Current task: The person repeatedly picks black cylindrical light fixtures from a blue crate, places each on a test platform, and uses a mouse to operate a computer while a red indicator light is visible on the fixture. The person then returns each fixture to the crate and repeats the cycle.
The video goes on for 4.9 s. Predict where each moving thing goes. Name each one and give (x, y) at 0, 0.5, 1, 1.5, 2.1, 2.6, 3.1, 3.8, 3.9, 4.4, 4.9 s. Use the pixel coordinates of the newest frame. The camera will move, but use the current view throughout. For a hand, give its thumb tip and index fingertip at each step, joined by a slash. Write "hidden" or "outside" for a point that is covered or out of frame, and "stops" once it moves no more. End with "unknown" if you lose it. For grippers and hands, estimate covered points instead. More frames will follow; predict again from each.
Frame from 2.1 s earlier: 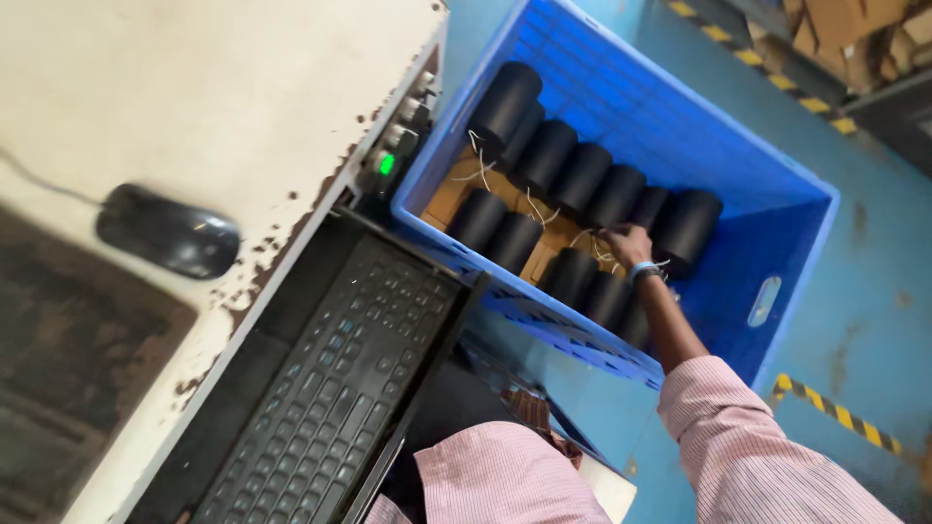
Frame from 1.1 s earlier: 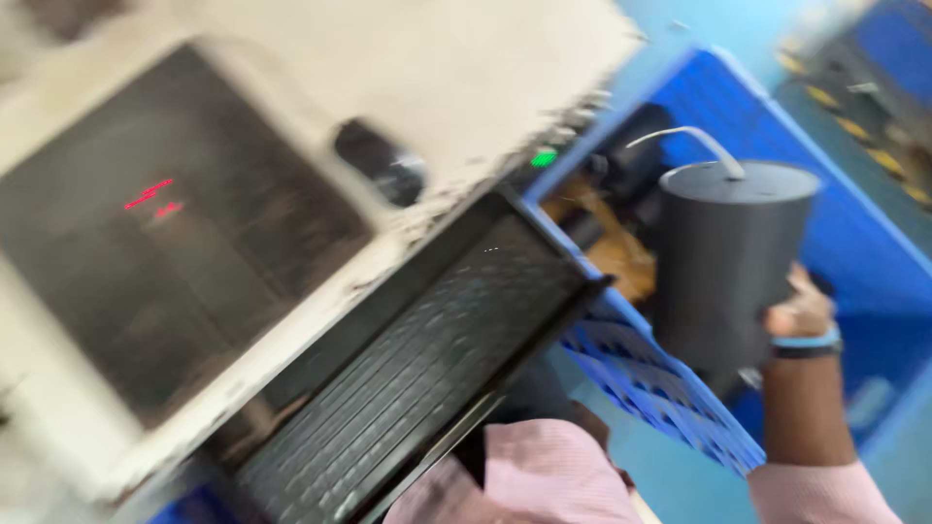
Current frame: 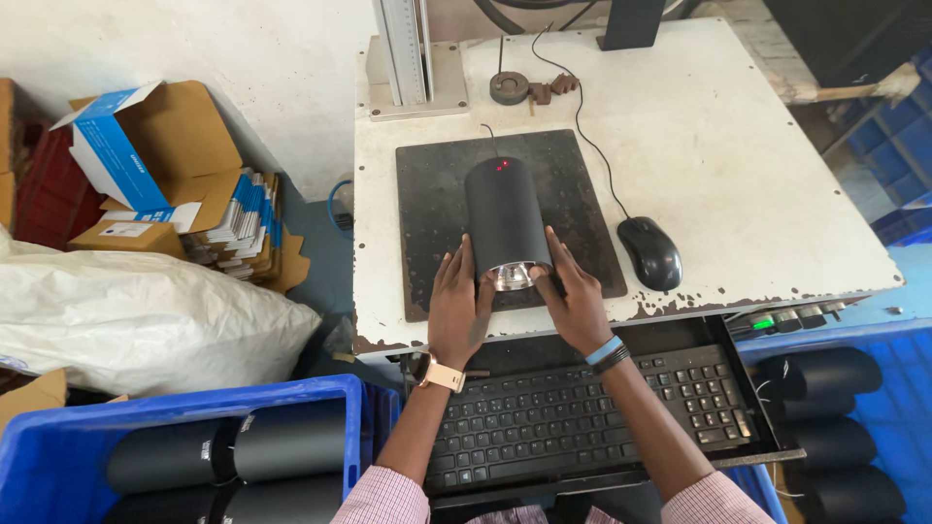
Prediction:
left hand: (487, 273)/(461, 237) (489, 275)/(463, 238) (491, 278)/(467, 240) (490, 279)/(465, 240) (496, 279)/(435, 224) (413, 302)/(358, 271) (380, 322)/(345, 307) stops
right hand: (533, 276)/(551, 229) (534, 276)/(552, 228) (534, 279)/(554, 230) (535, 280)/(552, 232) (598, 431)/(610, 404) (605, 416)/(611, 402) (619, 258)/(632, 224) (623, 262)/(634, 228) (623, 261)/(634, 227) (623, 268)/(633, 235) (624, 270)/(637, 235)

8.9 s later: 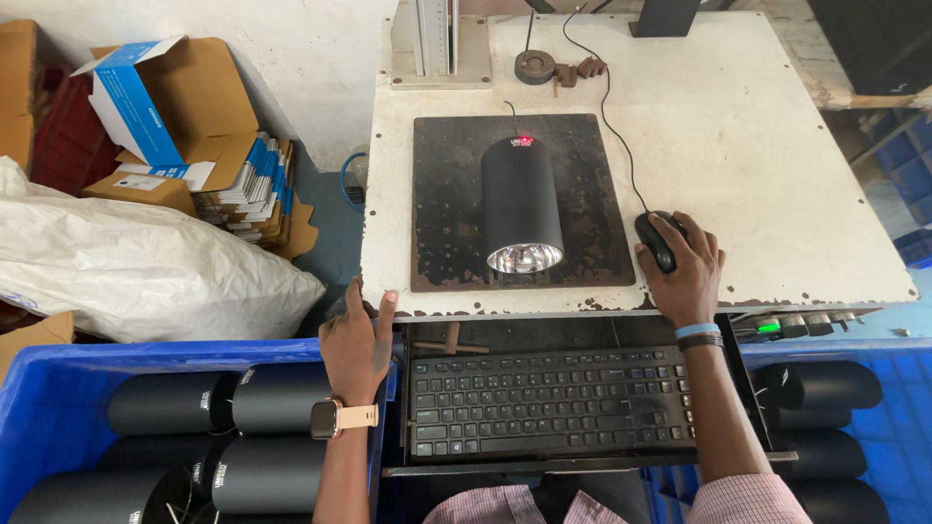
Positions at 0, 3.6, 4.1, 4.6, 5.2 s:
black cylindrical light fixture: hidden outside (810, 399) (477, 227) (486, 226)
right hand: (641, 251)/(654, 220) outside/(684, 522) (783, 481)/(819, 430) (446, 260)/(521, 221) (504, 285)/(529, 238)

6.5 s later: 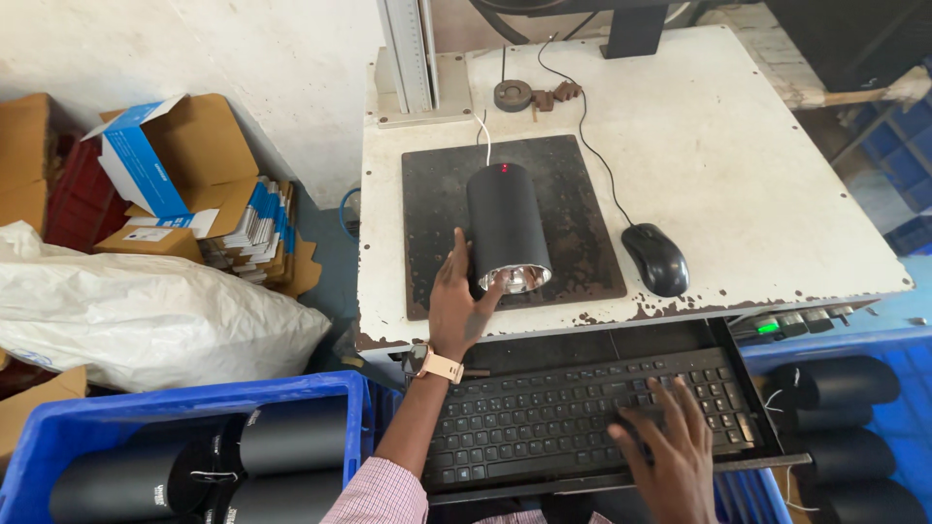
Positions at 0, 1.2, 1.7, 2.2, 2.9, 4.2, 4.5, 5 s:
left hand: (508, 276)/(455, 230) (440, 359)/(367, 303) (422, 364)/(368, 301) (426, 358)/(366, 301) (423, 359)/(366, 302) (415, 362)/(368, 299) (444, 356)/(374, 300) (452, 267)/(452, 250)
right hand: (617, 431)/(627, 412) (623, 259)/(624, 242) (632, 262)/(635, 238) (629, 264)/(632, 241) (627, 261)/(633, 237) (627, 260)/(634, 236) (628, 262)/(635, 239) (560, 269)/(555, 254)

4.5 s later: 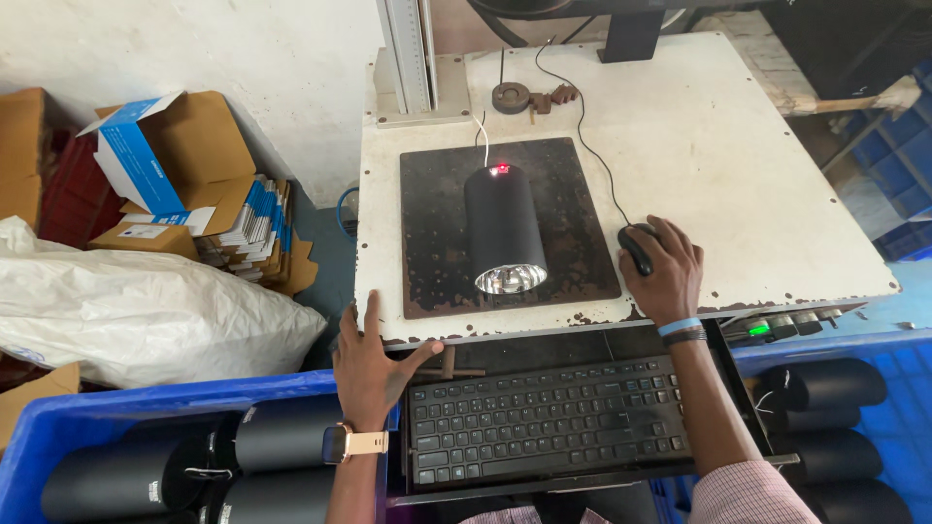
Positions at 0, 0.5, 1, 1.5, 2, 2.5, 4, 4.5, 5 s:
black cylindrical light fixture: (504, 229) (504, 229) (504, 229) (504, 229) (497, 222) (495, 223) (693, 136) stops
black cylindrical light fixture: (832, 384) (832, 384) (832, 384) (832, 384) (832, 384) (832, 384) (843, 390) (805, 405) (928, 440)
left hand: (443, 349)/(373, 294) (451, 260)/(451, 244) stops
right hand: (625, 255)/(631, 233) (558, 262)/(553, 248) (555, 262)/(549, 246) (522, 219)/(546, 198) (483, 214)/(534, 179) (472, 225)/(539, 178) (823, 376)/(835, 408) (851, 404)/(831, 402) outside

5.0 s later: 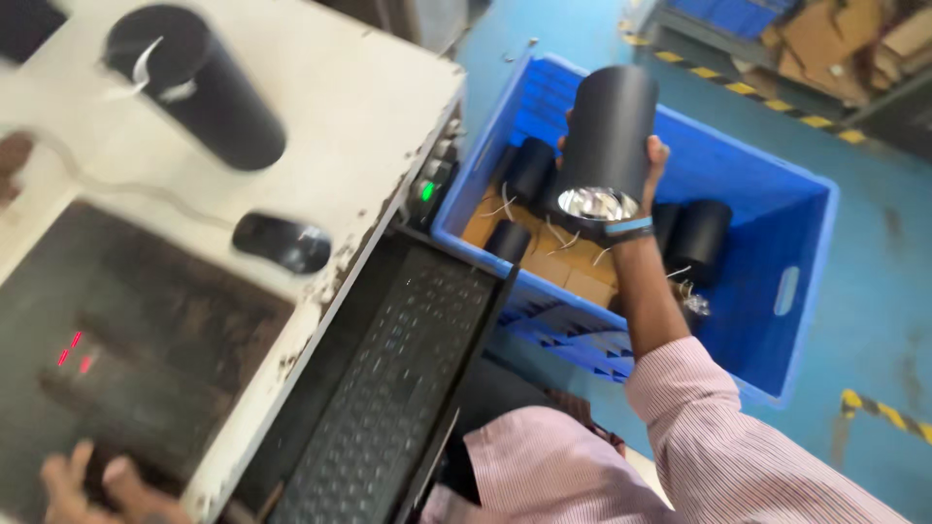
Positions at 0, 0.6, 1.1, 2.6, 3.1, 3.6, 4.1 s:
black cylindrical light fixture: (607, 146) (38, 465) (42, 461) (66, 433) (54, 435) (64, 440) (54, 453)
left hand: (101, 470)/(86, 457) (197, 434)/(50, 459) (174, 426)/(77, 438) (182, 427)/(77, 441) (201, 420)/(61, 454) (207, 421)/(61, 458) (202, 422)/(57, 460)
right hand: (653, 135)/(585, 96) (76, 421)/(24, 266) (83, 420)/(45, 304) (205, 384)/(152, 330) (414, 388)/(406, 367) (398, 370)/(405, 351) (162, 304)/(158, 281)

